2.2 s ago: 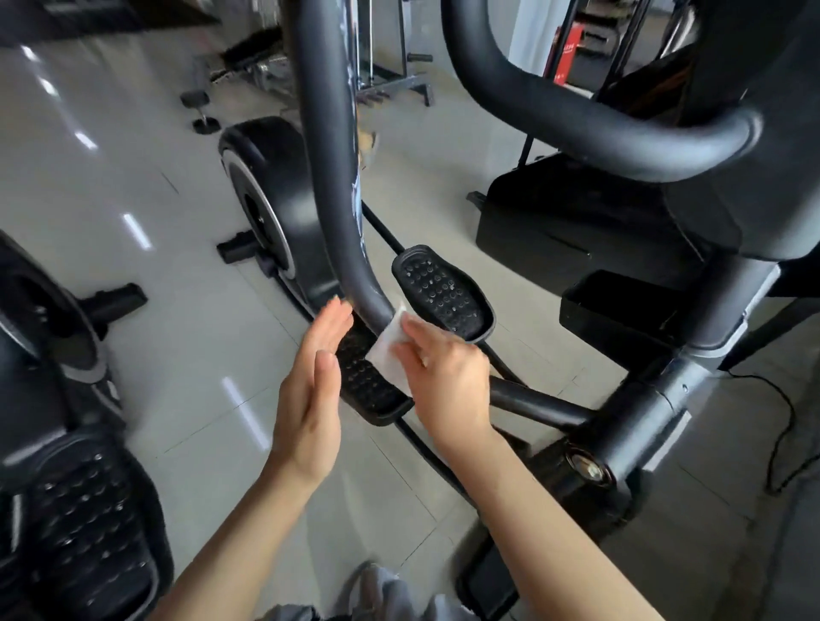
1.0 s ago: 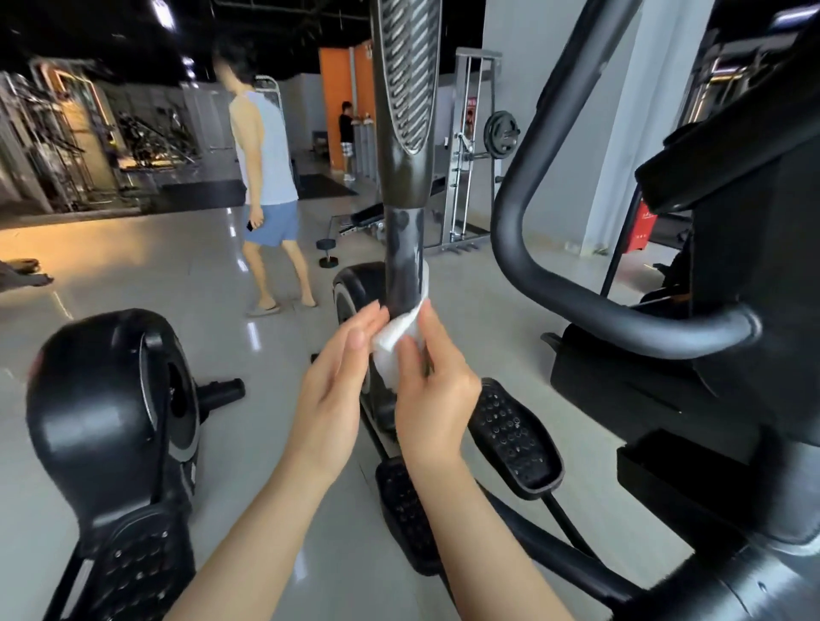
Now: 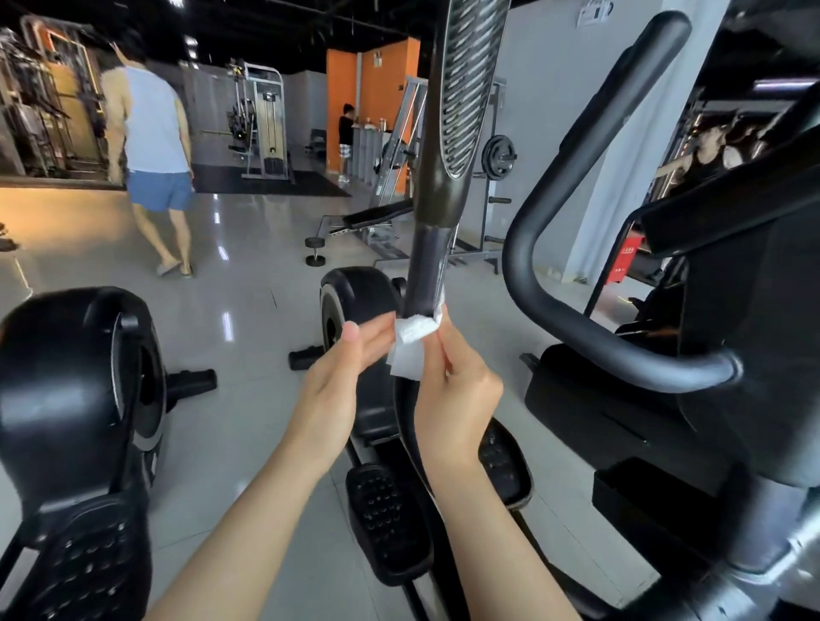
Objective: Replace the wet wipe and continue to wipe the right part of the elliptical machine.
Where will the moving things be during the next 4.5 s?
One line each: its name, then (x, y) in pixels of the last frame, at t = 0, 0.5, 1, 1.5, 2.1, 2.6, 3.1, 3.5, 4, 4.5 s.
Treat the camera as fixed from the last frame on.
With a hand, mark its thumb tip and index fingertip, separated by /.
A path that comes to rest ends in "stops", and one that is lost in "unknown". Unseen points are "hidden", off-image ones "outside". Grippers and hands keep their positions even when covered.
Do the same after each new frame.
white wet wipe: (413, 338) (434, 244) (426, 238) (433, 223) (404, 372) (422, 264) (436, 487) (447, 498) (536, 568) (468, 517)
left hand: (350, 324)/(404, 313) (419, 281)/(423, 231) (349, 255)/(370, 223) (376, 193)/(414, 164) (381, 303)/(400, 263) (281, 337)/(322, 313) (356, 456)/(378, 425) (373, 500)/(390, 476) (420, 544)/(437, 532) (421, 532)/(433, 516)
right hand: (437, 328)/(434, 302) (451, 242)/(448, 239) (454, 222)/(456, 222) (406, 225)/(480, 216) (365, 376)/(427, 355) (367, 293)/(439, 271) (402, 518)/(453, 467) (407, 558)/(459, 487) (507, 608)/(551, 550) (464, 541)/(486, 520)

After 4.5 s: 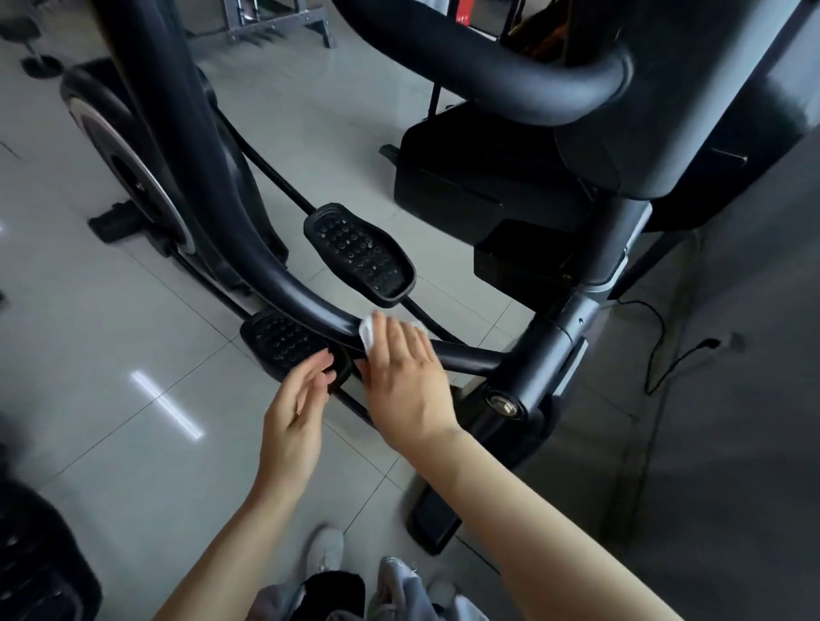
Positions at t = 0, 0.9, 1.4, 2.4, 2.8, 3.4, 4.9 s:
white wet wipe: (368, 333) (360, 296) (355, 429) (152, 367) (163, 299) (188, 204) (192, 11)
left hand: (322, 370)/(330, 349) (254, 390)/(266, 366) (223, 428)/(328, 406) (138, 337)/(142, 342) (153, 259)/(163, 275) (195, 193)/(202, 195) (237, 67)/(271, 26)
right hand: (370, 357)/(387, 328) (367, 310)/(363, 331) (390, 368)/(365, 384) (176, 392)/(184, 364) (186, 298)/(192, 279) (203, 205)/(222, 186) (164, 54)/(212, 56)

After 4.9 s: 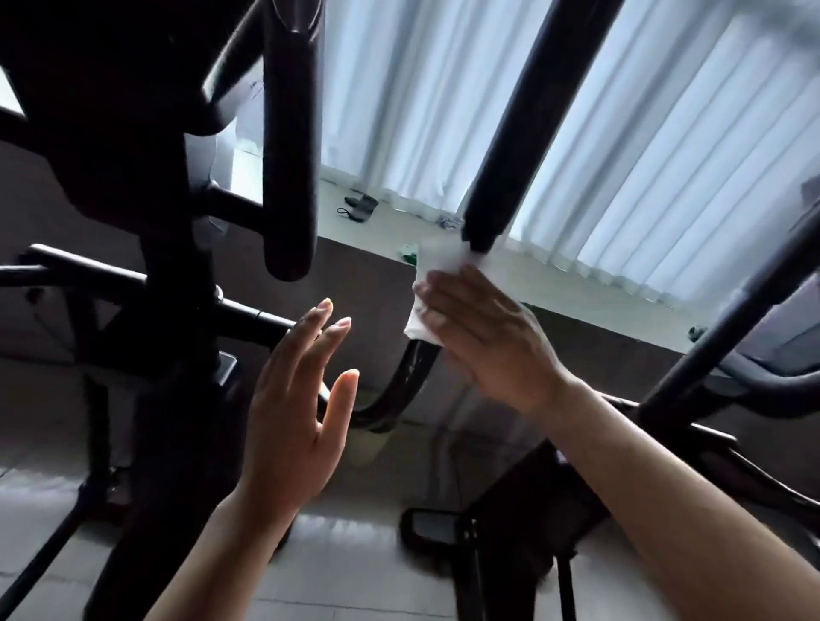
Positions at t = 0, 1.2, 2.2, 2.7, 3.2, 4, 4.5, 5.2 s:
white wet wipe: (436, 284) (428, 301) (453, 237) (391, 371) (393, 370) (368, 398) (312, 352) (326, 366)
left hand: (346, 366)/(339, 318) (368, 347)/(365, 311) (337, 384)/(335, 354) (277, 416)/(285, 384) (232, 423)/(238, 398) (169, 395)/(148, 357) (168, 404)/(145, 358) (174, 403)/(147, 358)
right hand: (440, 312)/(426, 298) (418, 341)/(400, 317) (445, 280)/(431, 256) (386, 416)/(377, 381) (370, 413)/(359, 383) (331, 415)/(343, 407) (290, 360)/(293, 333) (300, 361)/(303, 335)

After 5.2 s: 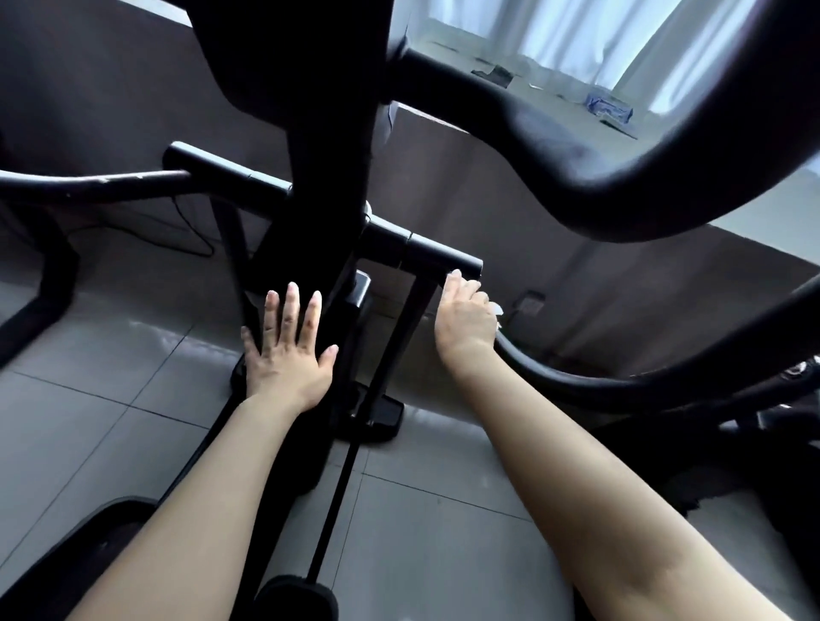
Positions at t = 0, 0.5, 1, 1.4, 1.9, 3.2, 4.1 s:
white wet wipe: (493, 311) (613, 365) (650, 356) (753, 309) (615, 472) (519, 345) (770, 341)
left hand: (332, 341)/(305, 290) (436, 370)/(428, 324) (518, 405)/(518, 367) (567, 391)/(564, 351) (631, 447)/(613, 435) (522, 348)/(528, 349) (776, 353)/(725, 308)
right hand: (464, 303)/(464, 269) (554, 395)/(543, 348) (586, 439)/(601, 370) (771, 356)/(712, 344) (609, 422)/(635, 412) (731, 386)/(701, 362) outside

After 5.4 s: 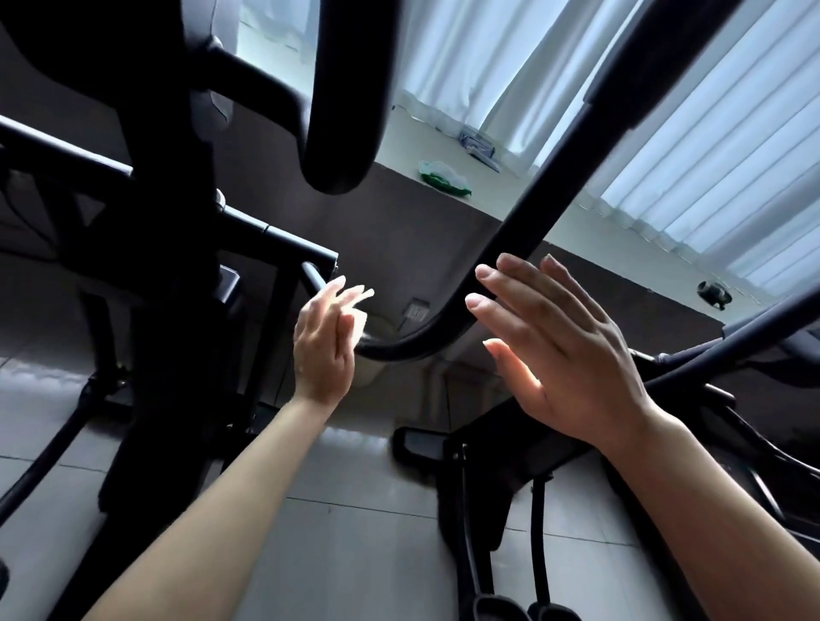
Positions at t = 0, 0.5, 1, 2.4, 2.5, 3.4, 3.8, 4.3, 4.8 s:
white wet wipe: (355, 318) (435, 324) (370, 341) (323, 275) (342, 287) (561, 179) (436, 336) (492, 270) (423, 342)
left hand: (345, 303)/(356, 292) (425, 325)/(444, 306) (365, 344)/(368, 324) (322, 271)/(336, 271) (339, 277)/(351, 287) (544, 237)/(531, 147) (449, 340)/(428, 307) (514, 279)/(481, 237) (439, 342)/(414, 315)
right hand: (489, 320)/(476, 286) (477, 317)/(461, 282) (455, 299)/(443, 267) (443, 308)/(438, 274) (442, 307)/(438, 275) (577, 250)/(565, 206) (547, 275)/(542, 236) (572, 271)/(563, 227) (552, 301)/(547, 264)

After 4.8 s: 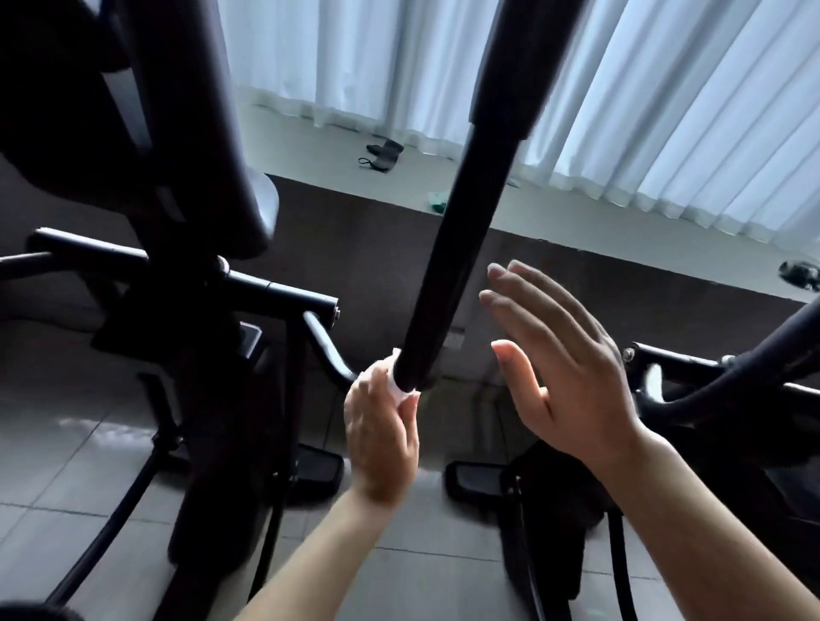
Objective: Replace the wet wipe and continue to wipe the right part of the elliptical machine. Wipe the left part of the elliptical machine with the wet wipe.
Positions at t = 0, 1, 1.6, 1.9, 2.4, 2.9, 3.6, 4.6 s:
white wet wipe: (397, 382) (374, 384) (325, 321) (367, 374) (427, 287) (292, 540) hidden hidden
left hand: (411, 380)/(388, 354) (373, 399)/(378, 367) (319, 331)/(327, 321) (359, 384)/(390, 361) (419, 309)/(439, 290) (264, 541)/(290, 515) unknown
right hand: (501, 327)/(489, 288) (410, 415)/(390, 379) (382, 395)/(366, 369) (382, 372)/(366, 346) (495, 271)/(472, 234) (304, 515)/(283, 478) unknown

